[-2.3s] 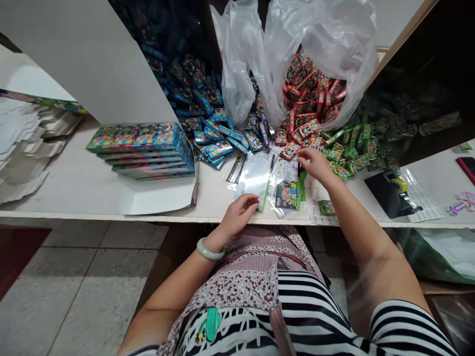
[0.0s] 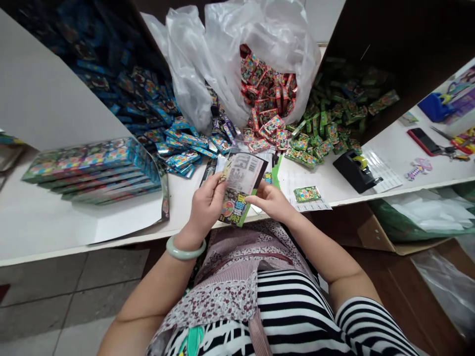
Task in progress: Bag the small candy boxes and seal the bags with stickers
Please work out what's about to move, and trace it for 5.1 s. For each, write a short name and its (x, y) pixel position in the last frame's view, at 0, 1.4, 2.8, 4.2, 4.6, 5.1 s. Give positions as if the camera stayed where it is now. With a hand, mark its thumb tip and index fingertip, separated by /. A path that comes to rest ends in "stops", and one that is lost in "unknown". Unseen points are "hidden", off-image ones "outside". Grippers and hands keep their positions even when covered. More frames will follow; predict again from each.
black and green printed pouch: (240, 188) (253, 234) (248, 240) (255, 234) (248, 233) (250, 233)
left hand: (224, 183)/(227, 178) (242, 199)/(242, 199) (242, 208)/(243, 205) (254, 200)/(251, 201) (248, 200)/(246, 201) (254, 201)/(248, 192)
right hand: (243, 192)/(245, 177) (267, 198)/(272, 201) (262, 207)/(258, 205) (259, 198)/(265, 198) (244, 196)/(251, 197) (246, 198)/(246, 193)

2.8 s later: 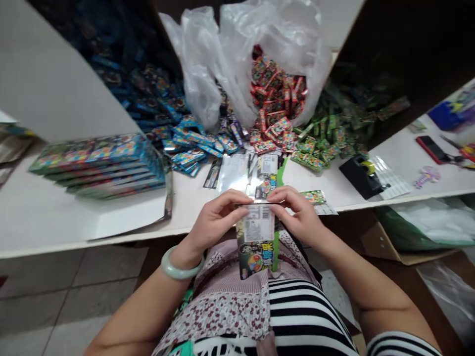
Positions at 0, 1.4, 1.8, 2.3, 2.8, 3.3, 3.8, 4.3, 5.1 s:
black and green printed pouch: (258, 240) (265, 234) (259, 233) (258, 234) (246, 180) (239, 191) (233, 196) (235, 189) (239, 200)
small green candy box: (307, 161) (307, 161) (307, 161) (307, 161) (307, 157) (302, 164) (277, 170) (275, 170) (269, 196)
left hand: (251, 207)/(252, 205) (263, 200)/(260, 200) (257, 199)/(254, 200) (263, 200)/(257, 192) (216, 176)/(210, 168) (216, 194)/(207, 184) (212, 198)/(203, 185) (237, 208)/(235, 173) (240, 218)/(244, 180)
right hand: (271, 207)/(267, 205) (271, 198)/(276, 198) (253, 195)/(260, 196) (254, 197)/(254, 192) (314, 166)/(315, 153) (302, 164)/(302, 163) (287, 175)/(280, 168) (274, 185)/(272, 155) (278, 208)/(258, 189)

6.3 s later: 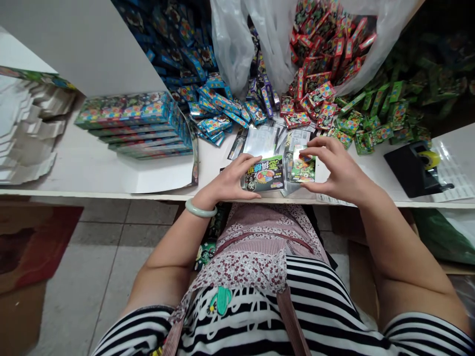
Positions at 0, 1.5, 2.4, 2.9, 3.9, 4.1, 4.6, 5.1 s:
black and green printed pouch: (261, 174) (252, 163) (262, 176) (263, 176) (255, 161) (249, 158) (259, 167) (255, 169)
small green candy box: (303, 167) (306, 167) (297, 174) (296, 175) hidden hidden hidden hidden
small red candy box: hidden hidden (328, 109) (328, 109) (325, 108) (323, 113) (291, 162) (287, 163)
left hand: (260, 198)/(264, 157) (259, 189)/(250, 143) (262, 197)/(266, 156) (263, 195)/(268, 157) (257, 181)/(251, 139) (256, 178)/(247, 137) (262, 186)/(258, 145) (260, 187)/(255, 147)
right hand: (299, 182)/(292, 155) (299, 184)/(300, 157) (298, 190)/(289, 170) (289, 192)/(282, 162) (321, 116)/(332, 98) (323, 110)/(330, 98) (290, 158)/(296, 145) (287, 160)/(293, 149)

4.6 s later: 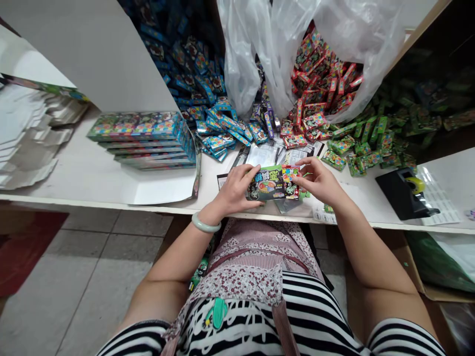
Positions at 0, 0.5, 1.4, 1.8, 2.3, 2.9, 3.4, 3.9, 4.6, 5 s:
black and green printed pouch: (260, 184) (256, 186) (248, 177) (239, 175) (244, 182) (249, 184) (256, 190) (255, 186) (239, 182) (242, 181)
small purple candy box: hidden hidden (270, 123) (281, 134) (294, 167) (295, 171) (288, 187) hidden hidden hidden
small blue candy box: (258, 132) (258, 132) (258, 132) (258, 132) (258, 132) (258, 132) (258, 132) (258, 132) (257, 128) (294, 160)
left hand: (262, 202)/(260, 165) (260, 204)/(258, 166) (253, 197)/(243, 158) (245, 194)/(232, 155) (251, 200)/(242, 162) (254, 203)/(249, 166) (258, 212)/(260, 172) (258, 207)/(253, 166) (246, 202)/(234, 162) (248, 200)/(238, 162)
right hand: (290, 178)/(296, 166) (287, 180)/(293, 170) (266, 130)/(271, 121) (282, 138)/(285, 133) (305, 173)/(297, 170) (291, 184)/(294, 161) (290, 204)/(275, 182) (276, 177)/(267, 171) (258, 134)/(260, 132) (295, 167)/(294, 152)

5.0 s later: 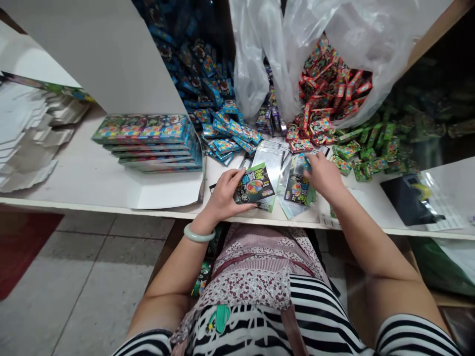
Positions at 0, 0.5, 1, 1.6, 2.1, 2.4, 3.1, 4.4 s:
black and green printed pouch: (250, 186) (261, 191) (266, 192) (267, 187) (289, 217) (288, 228) stops
small blue candy box: (301, 165) (303, 176) (302, 195) hidden hidden hidden hidden hidden
left hand: (256, 206)/(247, 167) (262, 210)/(260, 172) (268, 213)/(269, 174) (269, 207)/(261, 171) (281, 206)/(271, 175) (281, 221)/(278, 191) (281, 200)/(278, 199) (279, 200)/(277, 199)
right hand: (301, 172)/(300, 157) (307, 190)/(295, 167) (299, 213)/(286, 182) (288, 196)/(286, 183) (307, 196)/(318, 176) (304, 212)/(306, 198) (299, 203)/(299, 202) (317, 201)/(311, 192)

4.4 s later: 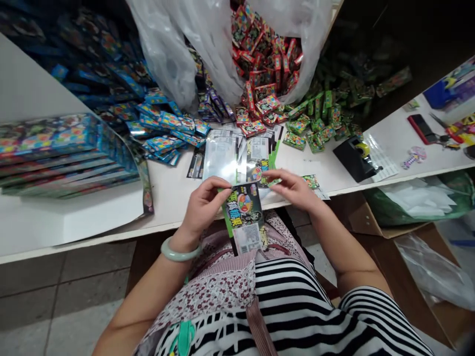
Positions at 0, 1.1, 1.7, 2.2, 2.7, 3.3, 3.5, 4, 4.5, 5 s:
black and green printed pouch: (245, 218) (244, 222) (240, 221) (238, 225) outside outside stops
black and green printed pouch: (258, 159) (258, 159) (258, 159) (258, 159) (258, 159) (260, 165) (261, 168) (260, 167) (239, 183) (237, 175)
left hand: (232, 189)/(230, 189) (239, 189)/(237, 189) (244, 189)/(235, 188) (232, 226)/(238, 212) outside (243, 185)/(244, 168) (257, 192)/(254, 167) (261, 187)/(263, 183) (231, 176)/(237, 174) (217, 180)/(224, 167)
right hand: (273, 181)/(266, 174) (244, 184)/(253, 181) (236, 184)/(245, 182) (242, 189)/(249, 187) (230, 192)/(237, 189) (256, 156)/(257, 139) (252, 160)/(255, 140) (257, 148)/(261, 144) (249, 166)/(254, 163) (241, 172)/(235, 173)

